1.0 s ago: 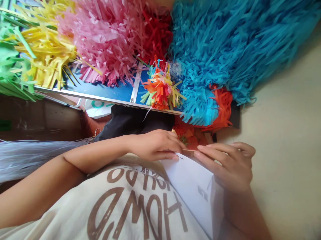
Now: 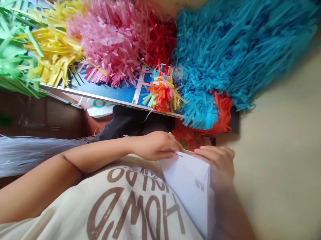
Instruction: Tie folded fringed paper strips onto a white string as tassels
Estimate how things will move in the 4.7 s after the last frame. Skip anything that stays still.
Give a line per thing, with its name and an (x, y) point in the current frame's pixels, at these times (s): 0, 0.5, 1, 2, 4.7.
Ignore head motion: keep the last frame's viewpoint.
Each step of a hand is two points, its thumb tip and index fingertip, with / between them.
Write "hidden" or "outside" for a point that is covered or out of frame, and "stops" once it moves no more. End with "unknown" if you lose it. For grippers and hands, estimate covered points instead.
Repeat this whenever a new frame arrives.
white printed packaging box: (190, 188) (193, 140) (191, 136) (191, 134) (138, 115)
left hand: (178, 158)/(180, 162) (173, 134)/(166, 137) (171, 133)/(168, 136) (171, 134)/(167, 137) (76, 83)/(82, 81)
right hand: (197, 158)/(190, 157) (197, 152)/(199, 152) (176, 135)/(179, 136) (181, 137)/(197, 137) (180, 128)/(167, 120)

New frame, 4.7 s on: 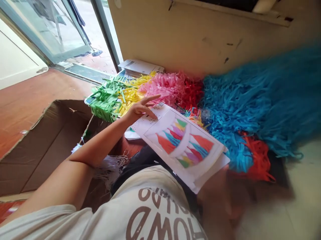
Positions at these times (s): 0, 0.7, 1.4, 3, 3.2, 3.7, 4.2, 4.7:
white printed packaging box: (181, 145) (165, 107) (160, 103) (191, 129) (191, 131) (192, 147) (178, 146) (172, 150)
multicolored paper tassel bundle: (196, 118) (196, 118) (194, 128) (193, 150) hidden hidden hidden hidden
left hand: (154, 122)/(154, 120) (160, 133)/(166, 119) (152, 115)/(158, 106) (192, 141)/(197, 135) (193, 143)/(199, 138) (195, 139)/(195, 129) (164, 137)/(164, 134) (157, 141)/(157, 136)
right hand: (215, 162)/(200, 152) (171, 134)/(167, 134) (190, 122)/(193, 111) (194, 151)/(194, 143) (191, 146)/(192, 137) unknown

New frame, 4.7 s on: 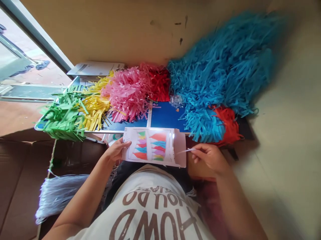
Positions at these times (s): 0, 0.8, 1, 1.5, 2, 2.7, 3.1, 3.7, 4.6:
white printed packaging box: (153, 147) (161, 144) (164, 149) (157, 146) (157, 143) (157, 141) (156, 141) (154, 145) (152, 145)
left hand: (133, 144)/(134, 138) (144, 153)/(152, 145) (130, 142)/(130, 138) (166, 144)/(158, 139) (155, 116)/(156, 118) (158, 113)/(152, 118) (156, 122)/(155, 127) (154, 126)/(152, 132) (139, 126)/(151, 127)
right hand: (187, 150)/(186, 154) (183, 130)/(181, 127) (173, 131)/(173, 131) (164, 124)/(164, 126) (166, 119)/(166, 124) (167, 119)/(164, 119) (172, 117)/(173, 130) (177, 131)/(169, 129) (171, 130)/(168, 129)

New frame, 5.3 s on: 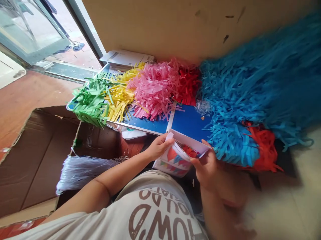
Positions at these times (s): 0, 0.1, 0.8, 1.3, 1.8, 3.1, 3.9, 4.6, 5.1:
left hand: (174, 139)/(175, 143) (173, 138)/(174, 139) (171, 144)/(168, 134) (170, 140)/(169, 139) (172, 141)/(171, 139) (182, 136)/(179, 137) (178, 141)/(181, 138) (176, 145)/(170, 139) (178, 145)/(171, 143)
right hand: (193, 157)/(202, 141) (191, 154)/(207, 140) (180, 159)/(197, 145) (191, 155)/(196, 151) (192, 153)/(194, 146) (190, 152)/(192, 143) (189, 153)/(195, 139) (179, 144)/(172, 139) (186, 148)/(179, 144)

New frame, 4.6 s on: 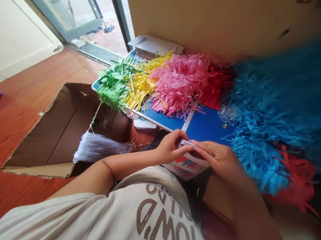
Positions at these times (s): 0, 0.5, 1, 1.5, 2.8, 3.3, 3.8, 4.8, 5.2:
white printed packaging box: (187, 161) (187, 163) (190, 164) (192, 167) (202, 171) (201, 174) (193, 169) (199, 168) (198, 171)
left hand: (193, 150)/(186, 142) (195, 150)/(186, 145) (204, 159)/(192, 145) (206, 164)/(220, 160) (208, 176)/(220, 164) (196, 171)/(206, 165) (191, 163)/(197, 160) (185, 160)/(196, 161) (189, 171)/(195, 159)
right hand: (197, 150)/(189, 142) (203, 157)/(196, 149) (200, 163)/(210, 155) (203, 166)/(205, 157) (203, 169)/(206, 159) (204, 175)/(214, 171) (206, 172)/(212, 165) (202, 178)/(226, 168) (208, 176)/(215, 170)

